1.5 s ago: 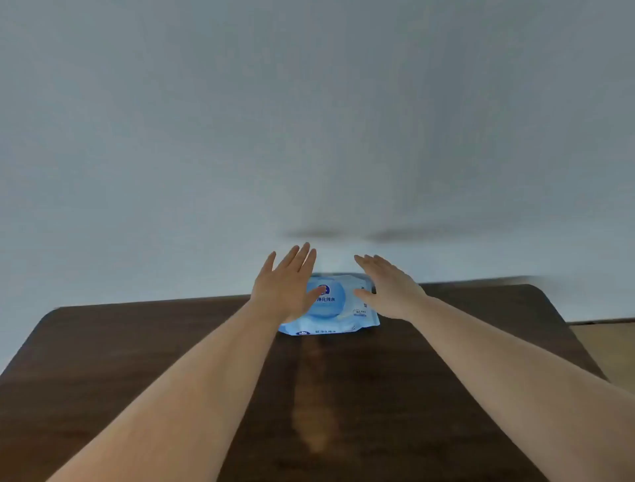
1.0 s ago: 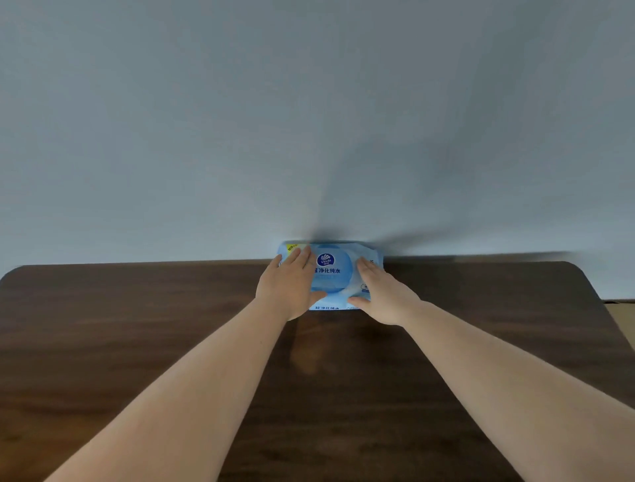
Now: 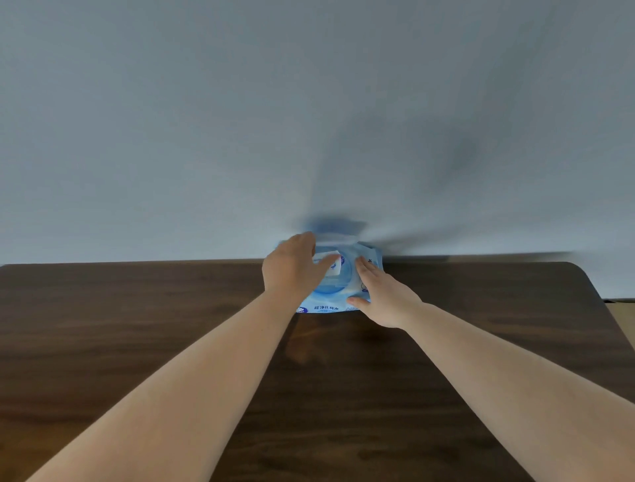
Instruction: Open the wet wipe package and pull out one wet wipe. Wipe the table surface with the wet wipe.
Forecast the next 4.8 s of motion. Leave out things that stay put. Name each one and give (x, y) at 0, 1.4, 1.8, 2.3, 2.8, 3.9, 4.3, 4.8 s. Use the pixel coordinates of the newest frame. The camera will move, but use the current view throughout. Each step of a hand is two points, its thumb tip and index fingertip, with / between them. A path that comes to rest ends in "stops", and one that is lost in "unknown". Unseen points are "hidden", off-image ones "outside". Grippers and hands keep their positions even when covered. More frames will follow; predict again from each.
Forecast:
white wet wipe: hidden (335, 257) (331, 260) (325, 266) (311, 306) (171, 320) (114, 387) (52, 374)
left hand: (336, 253)/(311, 252) (301, 257)/(289, 237) (324, 264)/(312, 232) (305, 277)/(295, 243) (294, 295)/(298, 268) (101, 387)/(115, 343) (59, 449)/(4, 421) outside
right hand: (347, 297)/(355, 253) (351, 242)/(355, 245) (351, 251)/(355, 254) (360, 254)/(362, 260) (318, 285)/(328, 274) (189, 292)/(186, 283) (94, 376)/(108, 350) (18, 402)/(40, 353)

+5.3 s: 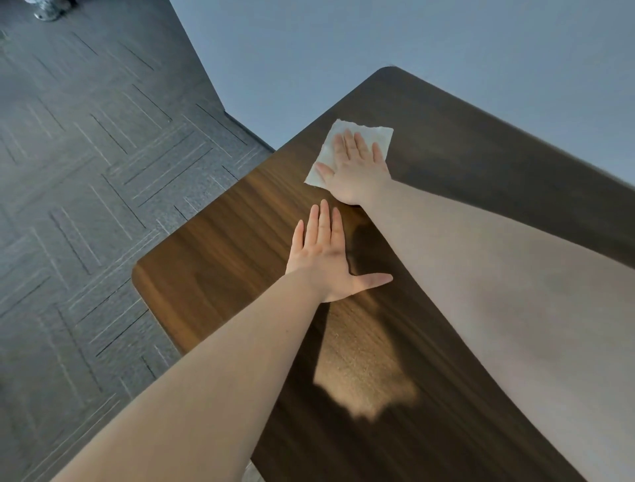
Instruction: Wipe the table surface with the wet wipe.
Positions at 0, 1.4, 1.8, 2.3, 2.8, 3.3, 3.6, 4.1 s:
white wet wipe: (349, 157) outside outside outside (530, 267) (393, 177) (376, 177) (569, 275)
left hand: (389, 272)/(337, 203) outside outside outside (441, 320)/(375, 236) (431, 313)/(375, 230) (426, 310)/(375, 229) (486, 346)/(443, 264)
right hand: (320, 161)/(338, 132) outside outside outside (497, 271)/(515, 234) (364, 184)/(380, 152) (349, 185)/(363, 151) (534, 276)/(555, 241)

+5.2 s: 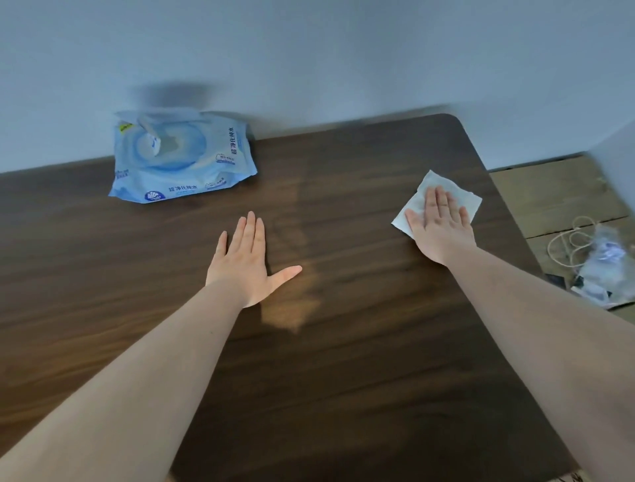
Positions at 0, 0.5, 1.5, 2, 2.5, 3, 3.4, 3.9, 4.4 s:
white wet wipe: (437, 208) (314, 219) outside outside (102, 319) (410, 260) (466, 262) (325, 273) (12, 348)
left hand: (299, 264)/(261, 216) (208, 306)/(164, 256) outside outside (29, 463)/outside (288, 371)/(239, 308) (310, 369)/(257, 307) (171, 416)/(119, 355) outside
right hand: (412, 210)/(432, 188) (288, 229)/(305, 198) outside outside (68, 349)/(82, 297) (383, 271)/(400, 236) (440, 268)/(458, 238) (295, 286)/(316, 250) outside

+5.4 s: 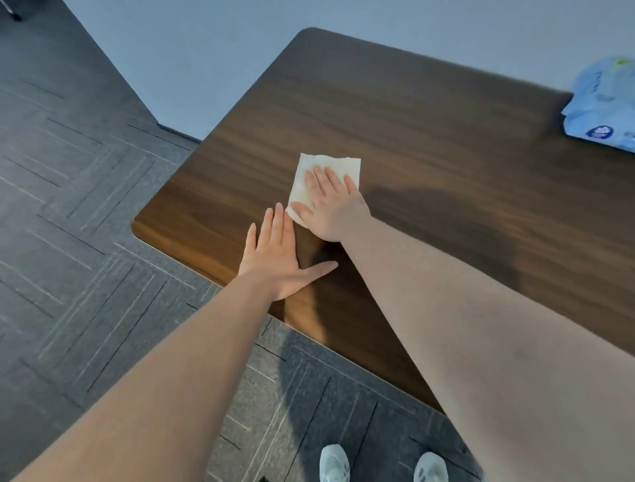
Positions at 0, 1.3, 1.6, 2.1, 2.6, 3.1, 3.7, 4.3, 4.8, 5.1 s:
white wet wipe: (324, 190) outside outside (556, 284) (314, 204) (277, 205) (568, 321) outside outside outside
left hand: (337, 260)/(287, 206) outside outside (436, 330)/(386, 250) (299, 293)/(251, 231) (299, 293)/(250, 231) (477, 345)/(435, 264) outside outside (490, 344)/(456, 273)
right hand: (296, 199)/(308, 169) outside outside (522, 284)/(547, 254) (286, 215)/(302, 183) (248, 219)/(259, 188) (528, 322)/(554, 286) outside outside (613, 398)/outside

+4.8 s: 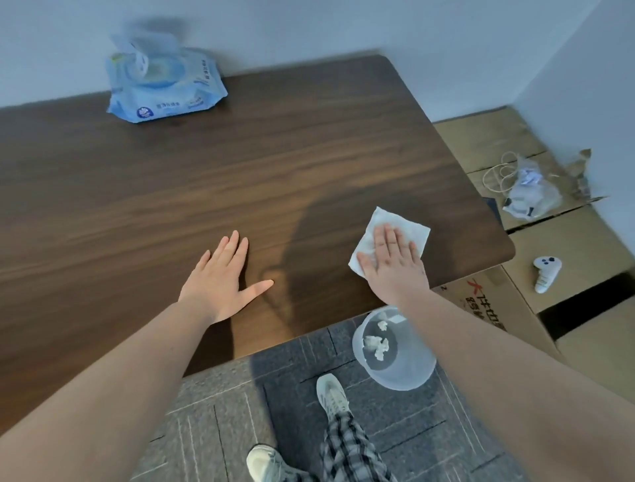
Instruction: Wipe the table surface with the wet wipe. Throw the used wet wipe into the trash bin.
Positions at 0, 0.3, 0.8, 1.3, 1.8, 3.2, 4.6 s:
white wet wipe: (389, 244) (244, 270) outside outside (72, 340) (508, 269) (427, 332)
left hand: (270, 279)/(244, 233) (117, 322)/(76, 288) outside outside outside (489, 255)/(484, 213) (505, 265)/(504, 225)
right hand: (363, 251)/(381, 225) (218, 286)/(232, 246) outside outside (43, 376)/(46, 321) (515, 266)/(514, 254) (429, 337)/(436, 315)

